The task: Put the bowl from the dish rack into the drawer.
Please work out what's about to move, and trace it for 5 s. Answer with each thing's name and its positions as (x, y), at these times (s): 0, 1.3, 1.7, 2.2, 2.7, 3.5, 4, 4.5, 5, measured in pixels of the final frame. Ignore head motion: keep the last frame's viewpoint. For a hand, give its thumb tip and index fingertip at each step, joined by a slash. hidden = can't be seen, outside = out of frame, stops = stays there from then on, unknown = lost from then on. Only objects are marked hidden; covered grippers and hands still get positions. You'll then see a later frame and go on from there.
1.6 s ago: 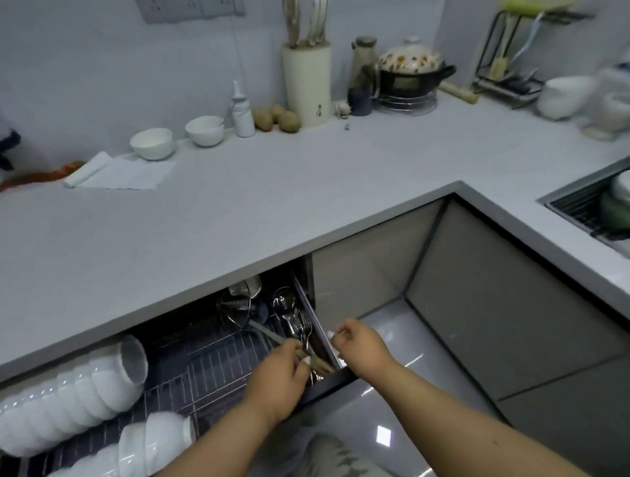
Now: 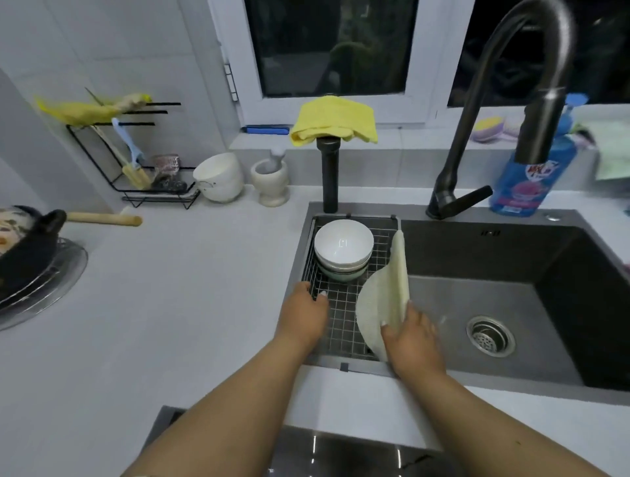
white bowl: (344, 242) (346, 237) (349, 236) (363, 386) outside hidden hidden hidden hidden
left hand: (323, 291)/(310, 282) (332, 263)/(335, 266) (326, 264)/(331, 270) (315, 412)/(327, 436) outside unknown
right hand: (386, 319)/(412, 301) (380, 311)/(412, 290) (383, 310)/(412, 292) (387, 359)/(376, 344) outside unknown

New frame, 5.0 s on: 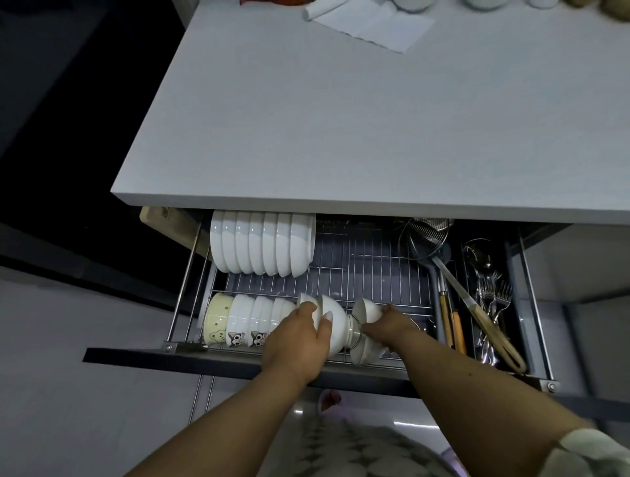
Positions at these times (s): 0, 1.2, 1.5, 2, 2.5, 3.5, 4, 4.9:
white bowl: (366, 331) (381, 331) stops
left hand: (326, 309)/(315, 302) (548, 347)/(555, 351) outside outside outside outside outside outside
right hand: (359, 328)/(381, 314) outside outside outside outside outside outside unknown

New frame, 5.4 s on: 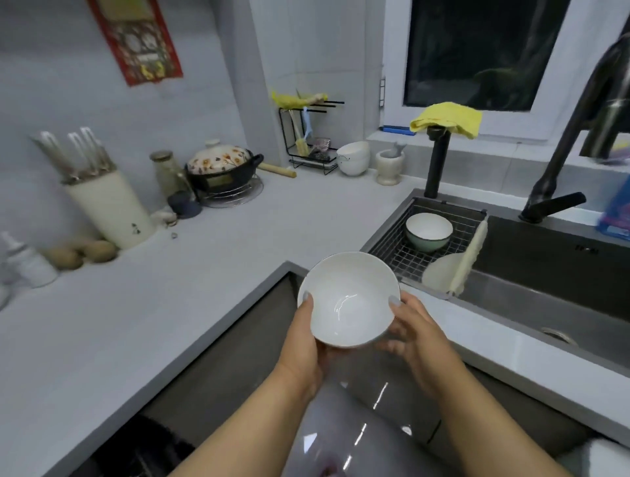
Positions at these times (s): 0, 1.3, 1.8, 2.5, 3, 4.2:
white bowl: (348, 299) outside outside outside outside hidden
left hand: (309, 292)/(344, 295) outside outside outside outside (374, 368)/(372, 370)
right hand: (387, 301)/(379, 289) outside outside outside outside (449, 305)/(470, 298)

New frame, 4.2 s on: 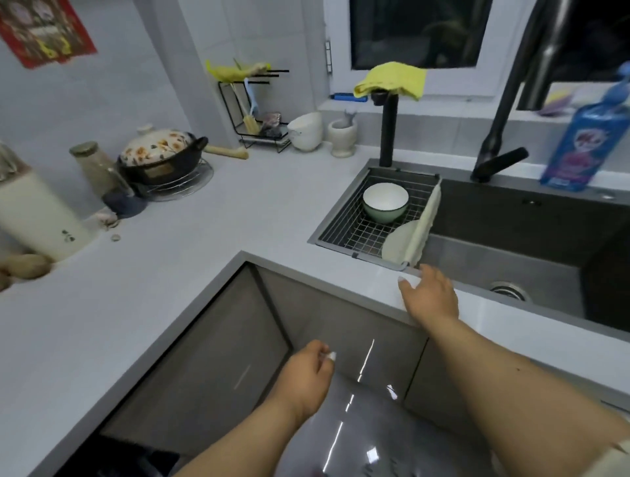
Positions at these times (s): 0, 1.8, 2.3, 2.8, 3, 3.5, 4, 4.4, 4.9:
green bowl with dark rim and white inside: (386, 202) (383, 196) (379, 189) (368, 225) (367, 248) (323, 308) (210, 382) outside outside
left hand: (332, 351)/(332, 352) (375, 213)/(373, 216) (368, 214)/(367, 210) (347, 244)/(352, 243) (343, 266)/(351, 267) (294, 310)/(311, 313) (176, 380)/(211, 373) outside outside
right hand: (404, 276)/(424, 266) (411, 246)/(427, 260) (413, 242)/(429, 260) (423, 222)/(421, 229) (392, 244)/(399, 238) (349, 301)/(345, 306) (250, 355)/(247, 358) outside outside

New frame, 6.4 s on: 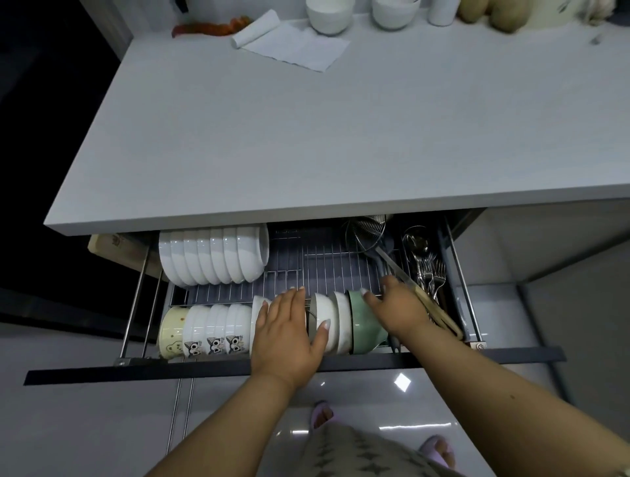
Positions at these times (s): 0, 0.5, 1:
green bowl with dark rim and white inside: (366, 322) (365, 278) (365, 278)
pull-out drawer with wire rack: (297, 295) (291, 271) (288, 253)
left hand: (324, 319)/(301, 284) (332, 283)/(309, 238) (343, 262)/(321, 192)
right hand: (362, 288)/(382, 280) (354, 284)/(381, 237) (370, 267)/(390, 193)

